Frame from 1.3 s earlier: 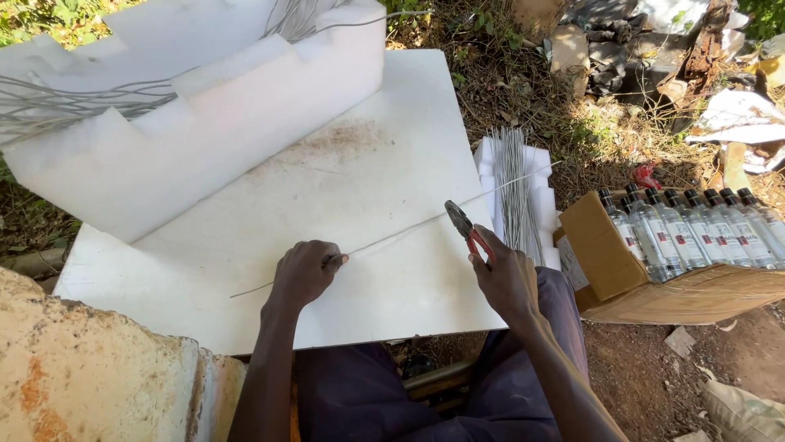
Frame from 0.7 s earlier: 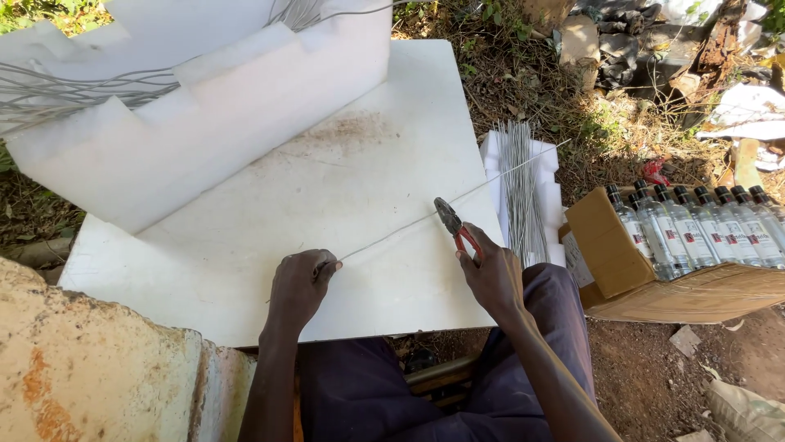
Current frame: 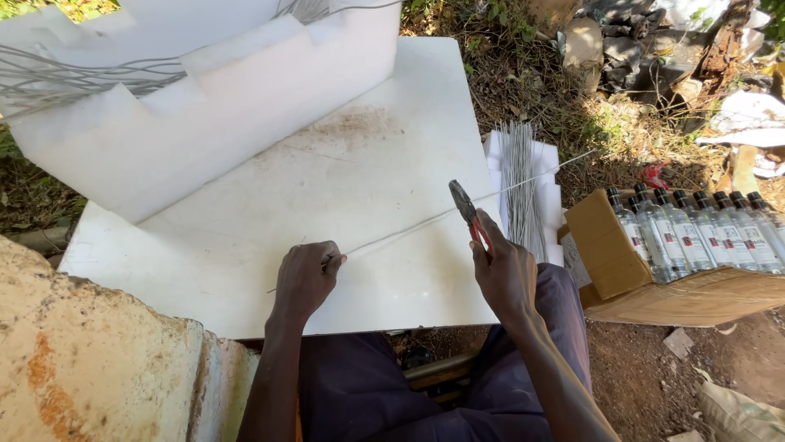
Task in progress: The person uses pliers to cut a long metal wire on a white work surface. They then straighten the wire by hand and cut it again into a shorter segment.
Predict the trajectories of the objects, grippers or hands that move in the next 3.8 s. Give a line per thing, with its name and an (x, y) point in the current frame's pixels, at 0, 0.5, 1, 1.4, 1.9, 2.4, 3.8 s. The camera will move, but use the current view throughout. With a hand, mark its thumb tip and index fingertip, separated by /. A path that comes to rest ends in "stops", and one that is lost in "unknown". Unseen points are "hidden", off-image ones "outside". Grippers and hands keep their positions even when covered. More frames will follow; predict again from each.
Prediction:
red-handled pliers: (472, 216) (455, 232) (453, 224) (435, 220) (438, 238) (439, 235) (424, 235)
long metal wire: (433, 219) (427, 219) (421, 217) (418, 217) (427, 213) (426, 235) (425, 203)
left hand: (340, 260)/(335, 274) (345, 256)/(346, 261) (343, 258)/(342, 269) (345, 257)/(346, 264) (329, 266)/(329, 280) (340, 277)/(334, 287) (340, 266)/(332, 279)
right hand: (475, 250)/(477, 218) (465, 253)/(461, 224) (460, 249)/(461, 218) (447, 252)/(443, 219) (447, 262)/(444, 231) (446, 263)/(447, 228) (432, 260)/(429, 227)

